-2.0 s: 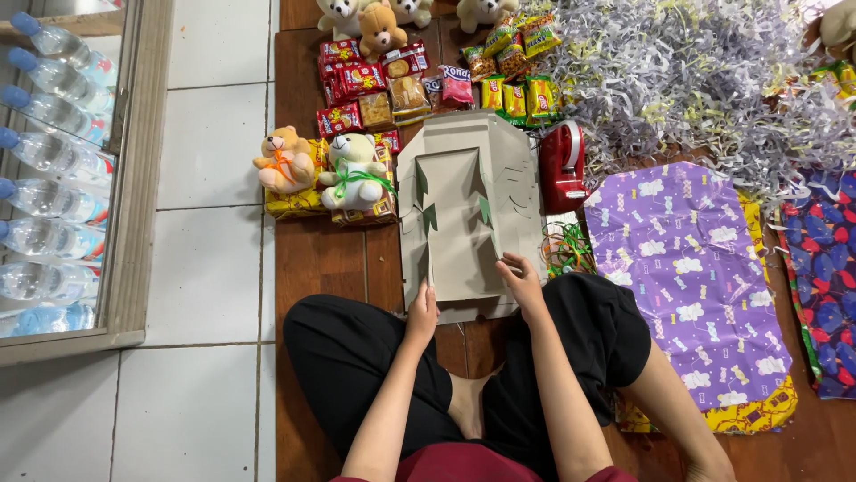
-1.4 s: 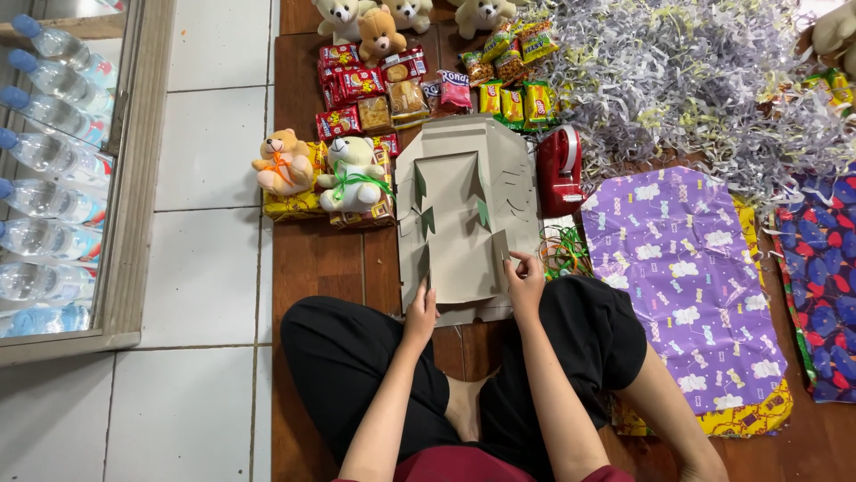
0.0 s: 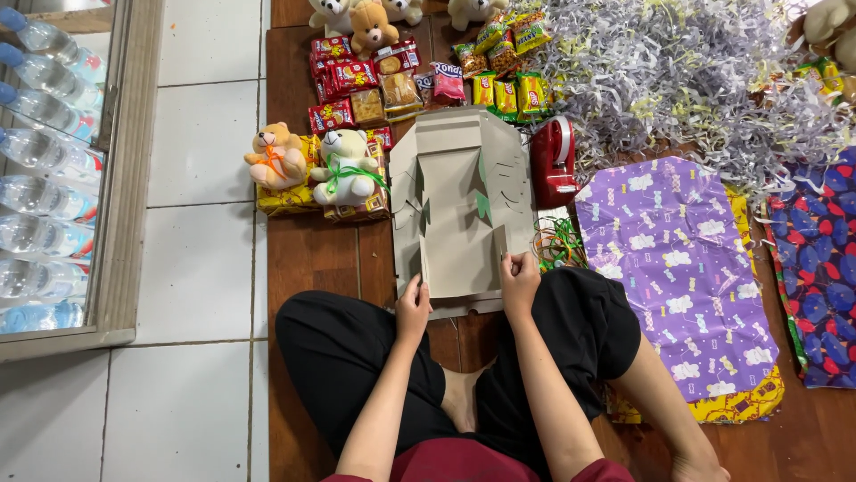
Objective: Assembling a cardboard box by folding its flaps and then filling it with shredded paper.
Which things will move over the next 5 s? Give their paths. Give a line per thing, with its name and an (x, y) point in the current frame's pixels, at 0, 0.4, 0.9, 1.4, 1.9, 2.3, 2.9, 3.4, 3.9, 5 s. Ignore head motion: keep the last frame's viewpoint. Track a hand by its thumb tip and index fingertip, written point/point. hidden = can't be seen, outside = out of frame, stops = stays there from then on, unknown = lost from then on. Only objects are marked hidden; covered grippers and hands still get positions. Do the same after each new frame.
folding cardboard box: (456, 222) (458, 223) (457, 223) (457, 225) (455, 222) (453, 224) (459, 230) (454, 228) (468, 237) (462, 237)
left hand: (425, 285)/(421, 275) (426, 288)/(423, 277) (427, 287)/(423, 276) (425, 285)/(421, 271) (424, 284)/(422, 268) (419, 284)/(415, 268) (420, 282)/(415, 254) (421, 282)/(404, 257) (423, 284)/(420, 271) (419, 277)/(419, 274)
right hand: (508, 257)/(510, 265) (507, 259)/(509, 267) (508, 259)/(509, 267) (484, 257)/(482, 249) (421, 224)/(431, 198) (441, 226)/(439, 204) (431, 256)/(435, 244) (431, 257)/(434, 248) (437, 265)/(442, 254) (434, 265)/(438, 256)

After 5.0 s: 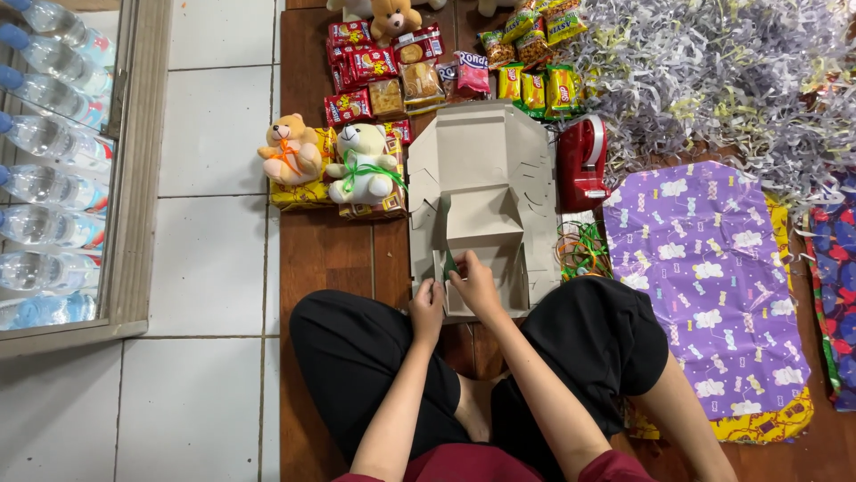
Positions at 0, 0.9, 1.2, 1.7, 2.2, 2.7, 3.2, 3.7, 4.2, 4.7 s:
folding cardboard box: (481, 244) (480, 242) (483, 245) (480, 250) (483, 252) (485, 253) (502, 231) (483, 243) stops
left hand: (434, 283)/(434, 278) (443, 290)/(441, 281) (442, 289)/(441, 279) (438, 288)/(438, 276) (440, 290)/(440, 282) (442, 291)/(440, 281) (445, 297)/(432, 273) (473, 314)/(471, 291) (450, 304)/(459, 303) (455, 304)/(464, 302)
right hand: (452, 274)/(456, 264) (450, 282)/(452, 272) (453, 283)/(451, 263) (447, 291)/(446, 282) (486, 282)/(475, 254) (505, 272)/(535, 252) (536, 270)/(560, 249) (471, 298)/(474, 288) (487, 295)/(480, 294) (487, 290)/(480, 294)

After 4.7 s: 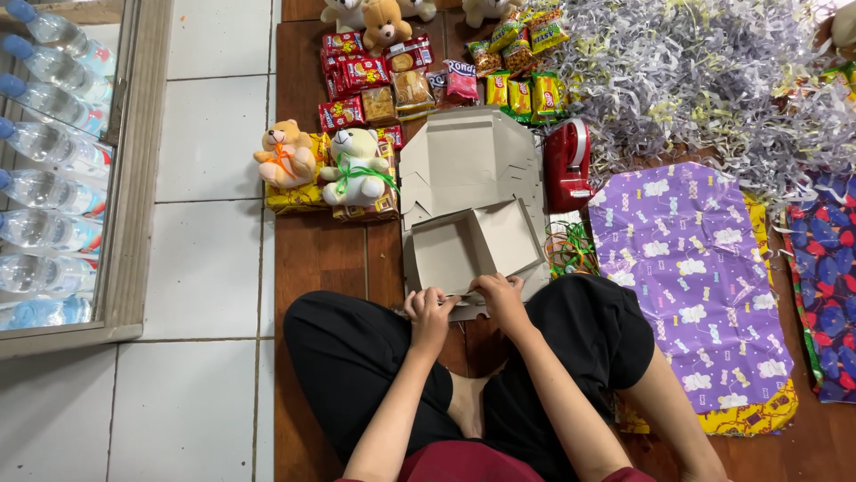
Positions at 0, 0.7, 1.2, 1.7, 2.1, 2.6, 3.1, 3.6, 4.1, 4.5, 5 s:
folding cardboard box: (475, 248) (474, 248) (471, 248) (473, 249) (474, 243) (472, 244) (469, 223) (464, 206) (464, 206) (464, 206) (473, 224)
left hand: (450, 302)/(458, 300) (448, 298)/(459, 296) (444, 298)/(457, 292) (449, 296)/(457, 288) (484, 309)/(485, 298) (421, 281)/(409, 270) (431, 273)/(423, 265) (452, 302)/(422, 271) (465, 289)/(430, 267) (436, 281)/(412, 263) (438, 279)/(447, 255)
right hand: (480, 287)/(474, 291) (479, 285)/(473, 291) (471, 287)/(462, 292) (463, 291)/(466, 292) (494, 271)/(512, 272) (490, 267)/(507, 264) (498, 270)/(509, 251) (519, 266)/(516, 261) (503, 257)/(509, 250) (499, 259)/(494, 247) (528, 273)/(517, 268)

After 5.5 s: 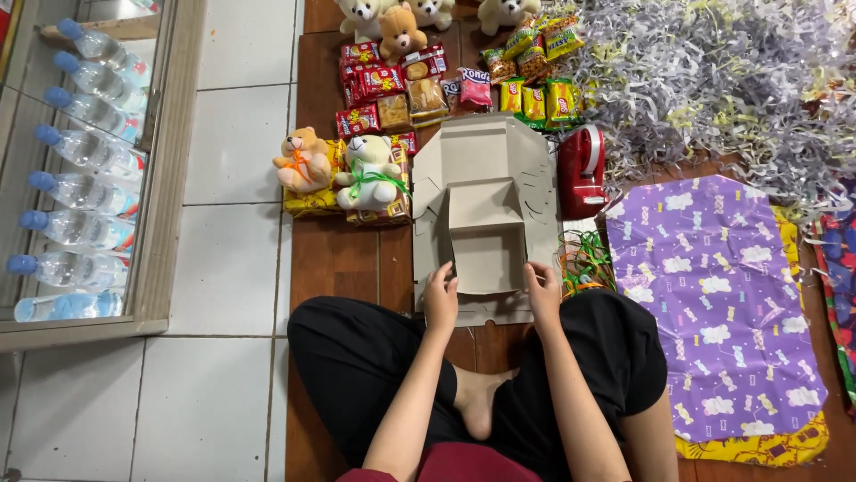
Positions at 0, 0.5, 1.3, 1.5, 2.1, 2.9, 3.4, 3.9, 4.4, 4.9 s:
left hand: (455, 279)/(450, 263) (456, 280)/(454, 267) (445, 276)/(442, 267) (445, 277)/(443, 269) (447, 292)/(448, 270) stops
right hand: (526, 264)/(528, 264) (524, 269)/(525, 260) (524, 265)/(526, 266) (516, 264)/(527, 269) (531, 266)/(531, 285) (528, 270)/(530, 285) (526, 273)/(530, 270) (527, 275)/(531, 276) (522, 277)/(530, 269) (531, 279)/(531, 253)

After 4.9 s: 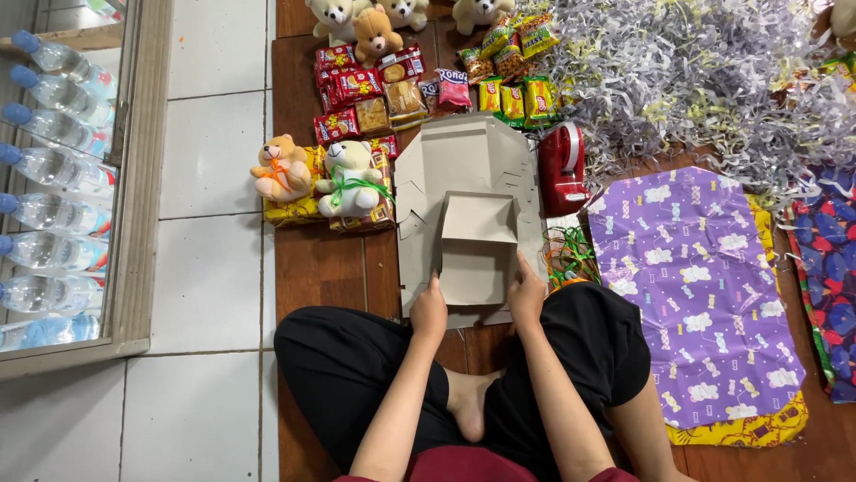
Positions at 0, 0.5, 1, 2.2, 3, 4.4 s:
folding cardboard box: (477, 248) (475, 241) (476, 236) (486, 227) stops
handful of shredded paper: hidden hidden hidden (624, 91) outside (496, 237)
left hand: (434, 296)/(433, 273) (438, 281)/(433, 272) (441, 276)/(437, 258) (553, 136)/(567, 130) (544, 148)/(557, 139) (474, 247)/(453, 225)
right hand: (519, 278)/(517, 252) (512, 263)/(518, 243) (520, 260)/(523, 237) (644, 99)/(638, 74) outside (538, 225)/(525, 203)

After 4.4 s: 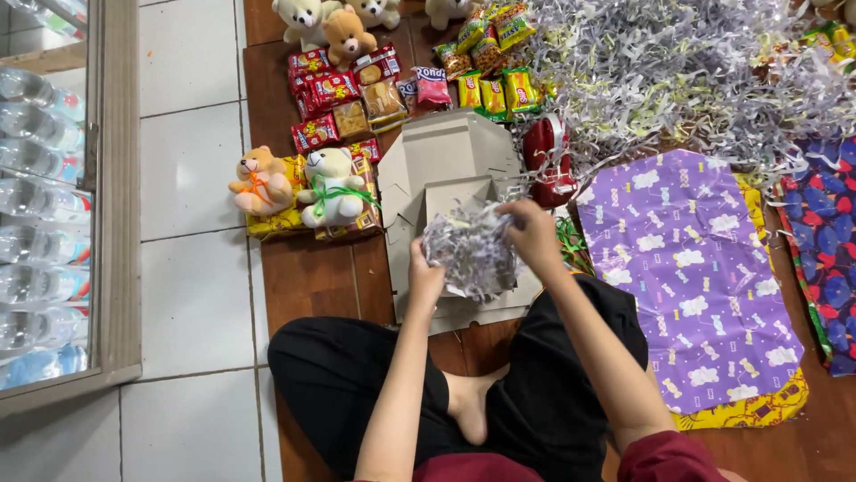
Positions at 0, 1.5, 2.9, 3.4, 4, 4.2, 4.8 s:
left hand: (451, 259)/(429, 237) (465, 281)/(476, 226) (462, 280)/(473, 264) (505, 303)/(502, 252) (439, 287)/(409, 262) (429, 292)/(421, 282) (435, 284)/(410, 265)
right hand: (513, 233)/(498, 212) (478, 290)/(471, 292) (542, 216)/(539, 215) (491, 295)/(488, 299) (458, 277)/(448, 251) (456, 278)/(445, 254) (479, 261)/(464, 245)

